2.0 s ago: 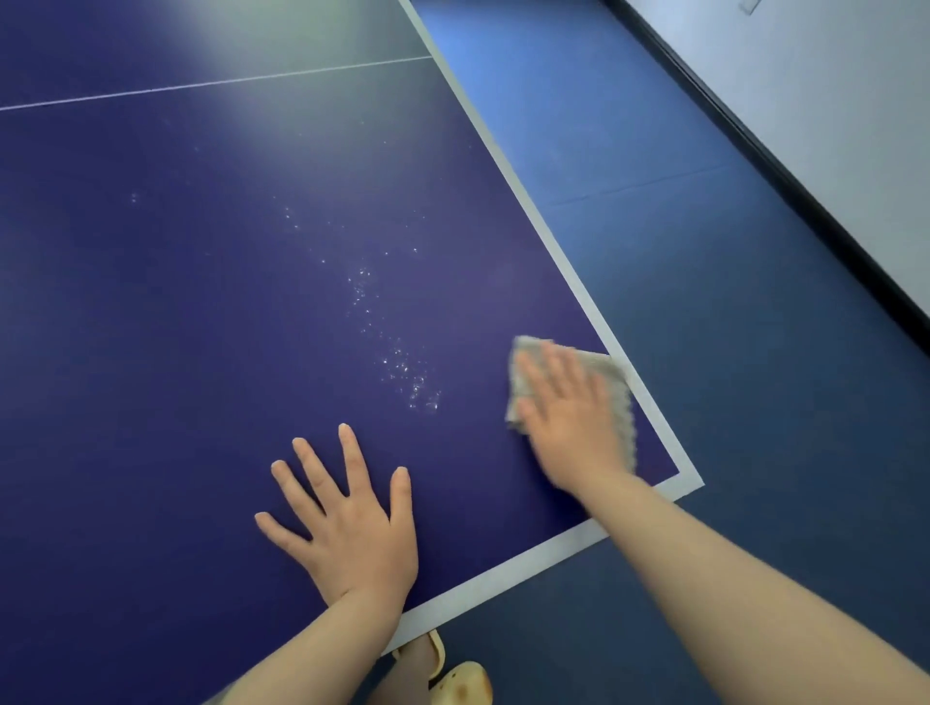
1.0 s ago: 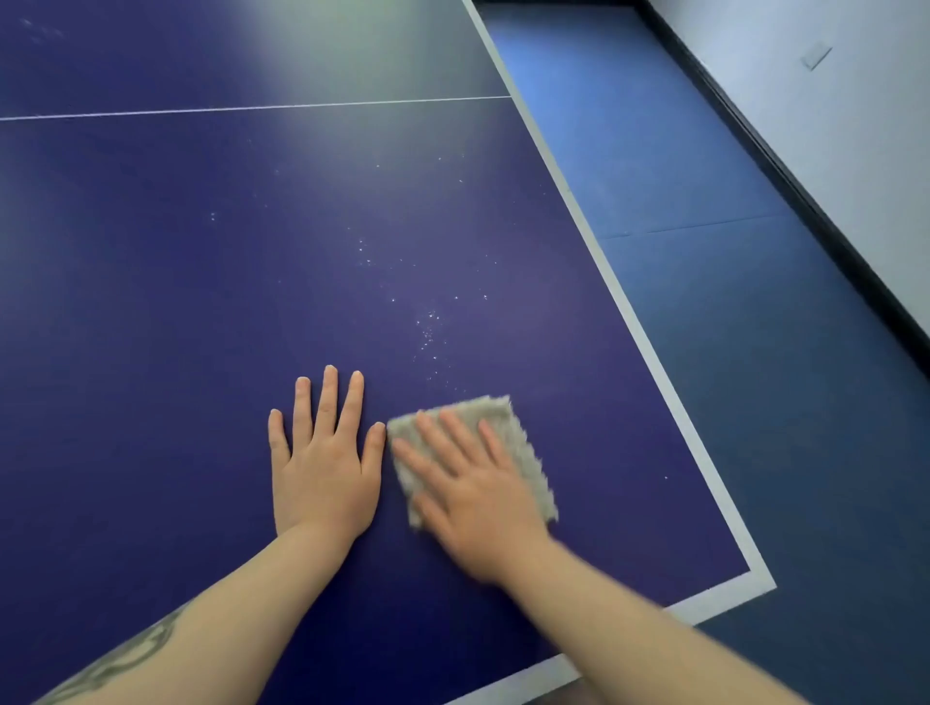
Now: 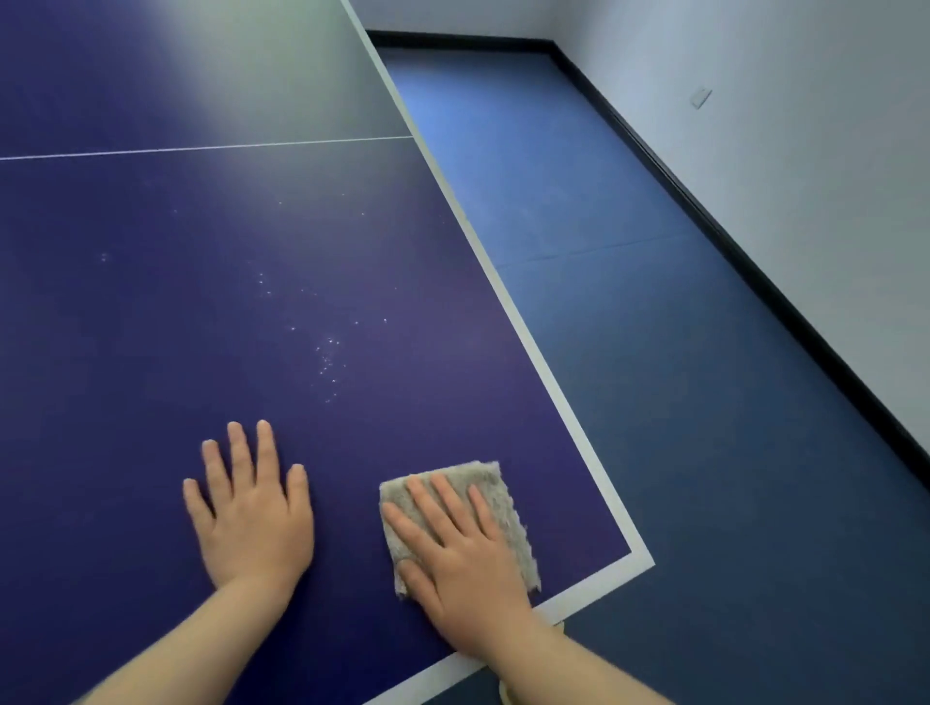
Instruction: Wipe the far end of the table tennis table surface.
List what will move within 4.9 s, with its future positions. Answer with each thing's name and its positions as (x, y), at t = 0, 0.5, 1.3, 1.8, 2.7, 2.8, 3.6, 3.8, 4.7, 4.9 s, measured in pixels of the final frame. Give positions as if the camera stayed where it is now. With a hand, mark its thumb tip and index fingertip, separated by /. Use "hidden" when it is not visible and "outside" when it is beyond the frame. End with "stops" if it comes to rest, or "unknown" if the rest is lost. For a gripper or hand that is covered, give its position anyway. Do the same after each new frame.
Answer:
gray cleaning cloth: (458, 531) (492, 480) (527, 345) (480, 346) (385, 347) (452, 290) (480, 328) (447, 256) (463, 314) (447, 233)
left hand: (290, 469)/(250, 428) (389, 491)/(344, 466) (382, 495)/(331, 476) (276, 466)/(220, 446) (277, 462)/(213, 453) (275, 462)/(215, 452) (425, 367)/(374, 382) (419, 373)/(372, 379) (422, 369)/(372, 387) (424, 369)/(374, 388)
right hand: (405, 558)/(391, 500) (457, 523)/(423, 483) (501, 359)/(485, 323) (444, 354)/(431, 316) (358, 373)/(322, 348) (418, 299)/(404, 268) (465, 361)/(431, 338) (422, 268)/(394, 248) (455, 351)/(416, 335) (429, 249)/(395, 234)

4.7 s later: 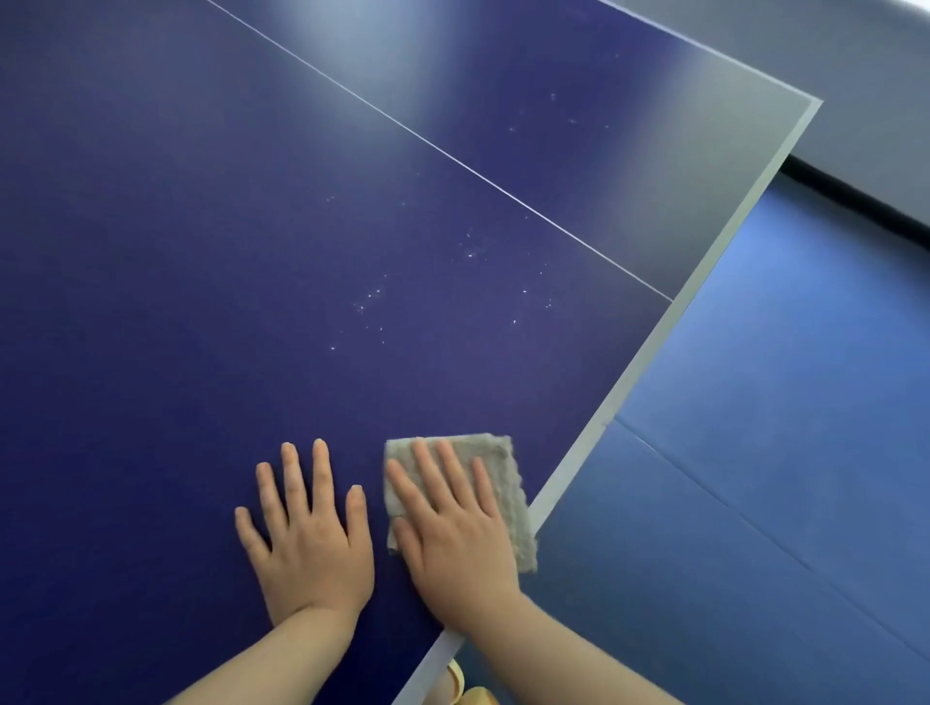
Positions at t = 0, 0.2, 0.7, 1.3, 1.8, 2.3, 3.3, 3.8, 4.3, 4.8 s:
gray cleaning cloth: (459, 499) (554, 414) (442, 389) (414, 330) (464, 315) (557, 371) (541, 345) (549, 341) (561, 341) (634, 300)
left hand: (352, 492)/(311, 452) (356, 494)/(313, 455) (278, 425)/(252, 384) (247, 405)/(219, 366) (247, 407)/(218, 369) (372, 408)/(346, 367) (473, 372)/(436, 338) (474, 378)/(435, 351) (396, 303)/(362, 272) (372, 294)/(340, 266)
right hand: (399, 518)/(396, 461) (508, 408)/(514, 362) (395, 402)/(388, 360) (368, 330)/(371, 295) (425, 307)/(430, 274) (514, 366)/(511, 330) (502, 361)/(479, 325) (506, 353)/(492, 315) (513, 349)/(505, 309) (601, 283)/(618, 259)

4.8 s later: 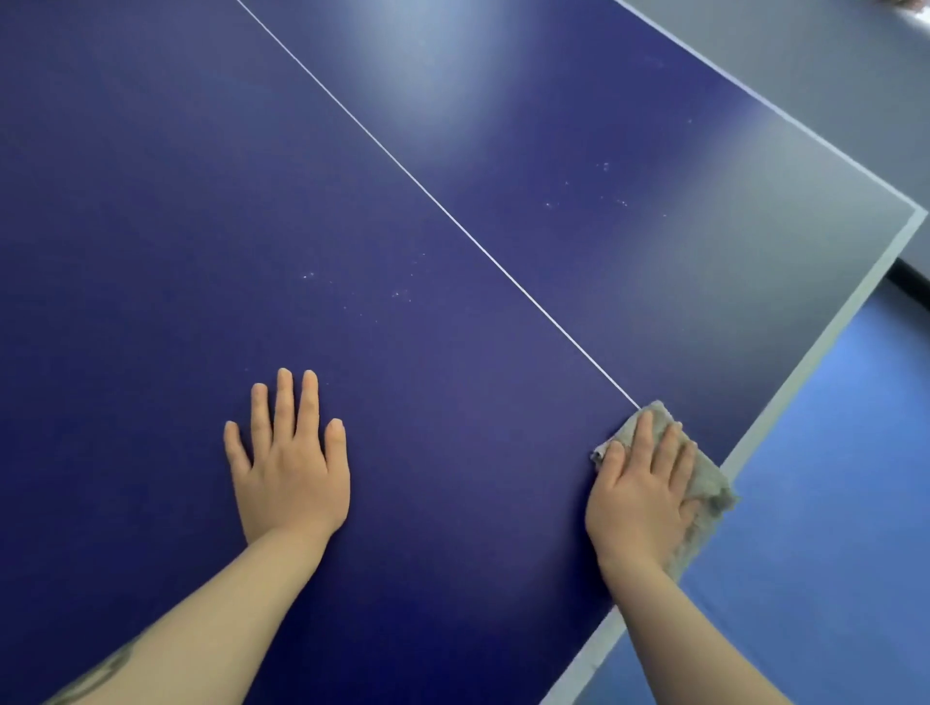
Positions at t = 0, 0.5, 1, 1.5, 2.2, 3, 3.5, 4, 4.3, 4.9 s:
gray cleaning cloth: (663, 483) (628, 403) (394, 451) (283, 460) (340, 375) (365, 260) (505, 358) (598, 507) (646, 573) outside
left hand: (330, 424)/(298, 378) (331, 426)/(299, 380) (201, 468)/(144, 432) (153, 478)/(107, 443) (161, 468)/(117, 429) (183, 370)/(153, 332) (218, 420)/(185, 379) (325, 578)/(292, 523) (379, 678)/(347, 614) outside
right hand: (624, 450)/(652, 417) (584, 375)/(606, 341) (343, 487)/(319, 436) (218, 506)/(203, 457) (276, 386)/(275, 337) (317, 242)/(332, 207) (462, 331)/(488, 296) (557, 474)/(584, 432) (640, 588)/(625, 559) outside

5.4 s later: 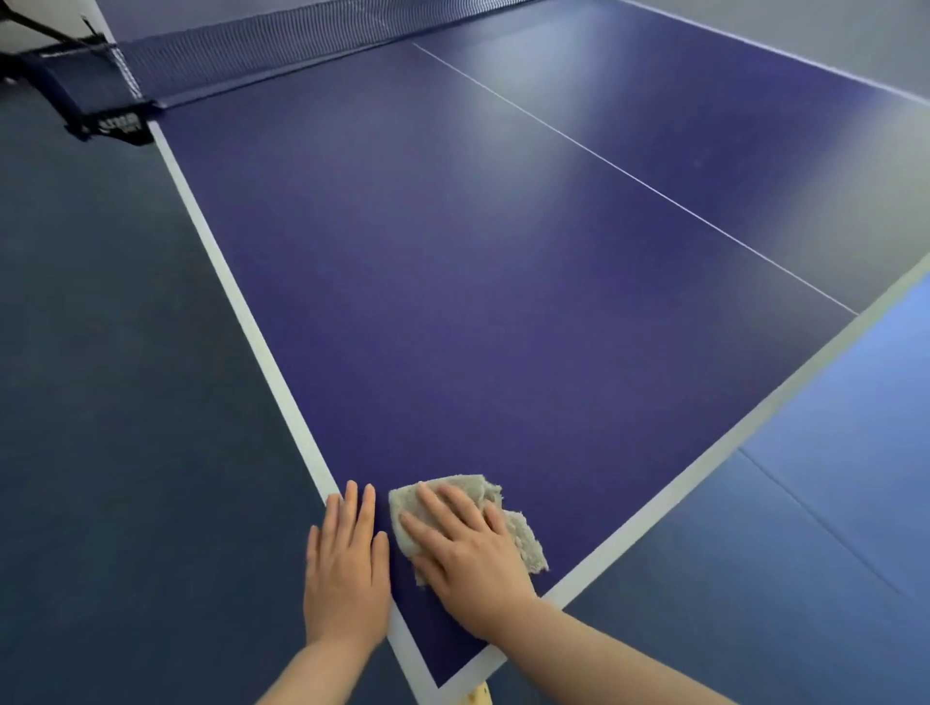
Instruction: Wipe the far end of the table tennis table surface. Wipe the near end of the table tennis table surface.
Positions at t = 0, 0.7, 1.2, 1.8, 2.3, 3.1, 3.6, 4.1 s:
gray cleaning cloth: (462, 531) (615, 442) (710, 404) (749, 386) (641, 365) (827, 332) outside outside
left hand: (375, 536)/(359, 485) (492, 477)/(477, 437) (615, 437)/(596, 400) (627, 387)/(600, 359) (573, 346)/(559, 313) (699, 337)/(681, 312) (886, 339)/(870, 305) outside
right hand: (415, 557)/(405, 519) (573, 433)/(571, 394) (682, 390)/(676, 367) (741, 396)/(732, 369) (611, 364)/(603, 338) (806, 337)/(824, 311) outside outside

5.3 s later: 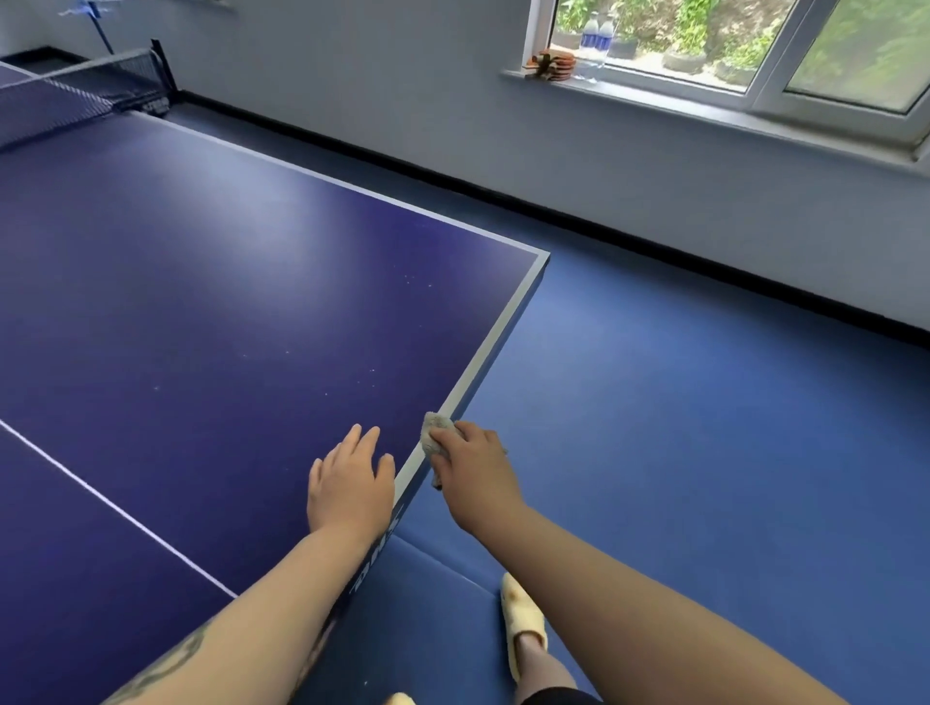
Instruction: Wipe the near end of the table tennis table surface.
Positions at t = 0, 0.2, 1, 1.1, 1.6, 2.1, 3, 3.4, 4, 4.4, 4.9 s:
gray cleaning cloth: (440, 440) (437, 422) (343, 525) (322, 519) (336, 479) (375, 422) (470, 348) (458, 328) (472, 303) (432, 303) (473, 288)
left hand: (384, 450)/(370, 422) (379, 441)/(361, 420) (233, 561)/(190, 546) (220, 554)/(182, 536) (218, 546)/(184, 534) (289, 480)/(259, 458) (355, 434)/(329, 417) (372, 396)/(340, 388) stops
right hand: (437, 446)/(431, 427) (434, 428)/(424, 411) (325, 574)/(295, 561) (300, 567)/(272, 553) (299, 514)/(283, 482) (337, 438)/(332, 410) (445, 355)/(445, 332) (436, 341)/(424, 323) (449, 312)/(436, 296) (412, 313)/(396, 298) (451, 299)/(440, 279)

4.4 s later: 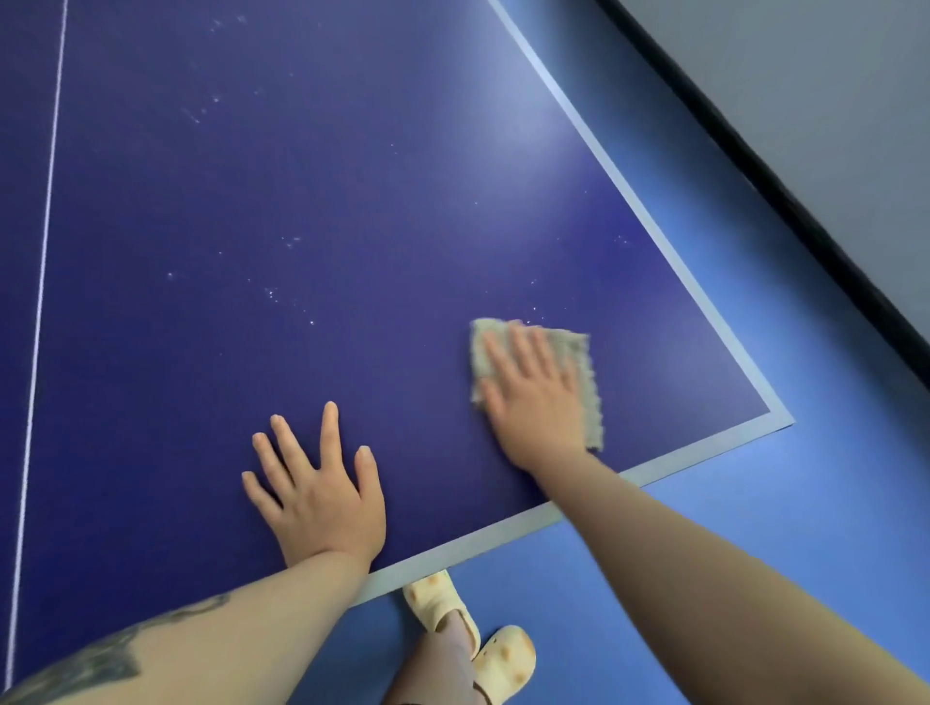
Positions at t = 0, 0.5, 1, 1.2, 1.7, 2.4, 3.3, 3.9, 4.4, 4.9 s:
gray cleaning cloth: (535, 379) (612, 400) (492, 369) (518, 419) (572, 391) (587, 377) (622, 333) (609, 330) (639, 346) (613, 322)
left hand: (356, 453)/(323, 415) (357, 457)/(321, 415) (359, 454)/(323, 416) (358, 457)/(323, 419) (431, 390)/(412, 353) (445, 383)/(427, 344) (494, 302)/(468, 267) (489, 309)/(464, 290) (541, 351)/(495, 333) (542, 353)/(498, 336)
right hand: (491, 378)/(494, 335) (565, 393)/(576, 349) (451, 376)/(444, 333) (466, 424)/(471, 373) (528, 375)/(546, 335) (540, 368)/(542, 325) (579, 329)/(583, 288) (574, 346)/(551, 313) (609, 371)/(578, 338) (582, 351)/(553, 313)

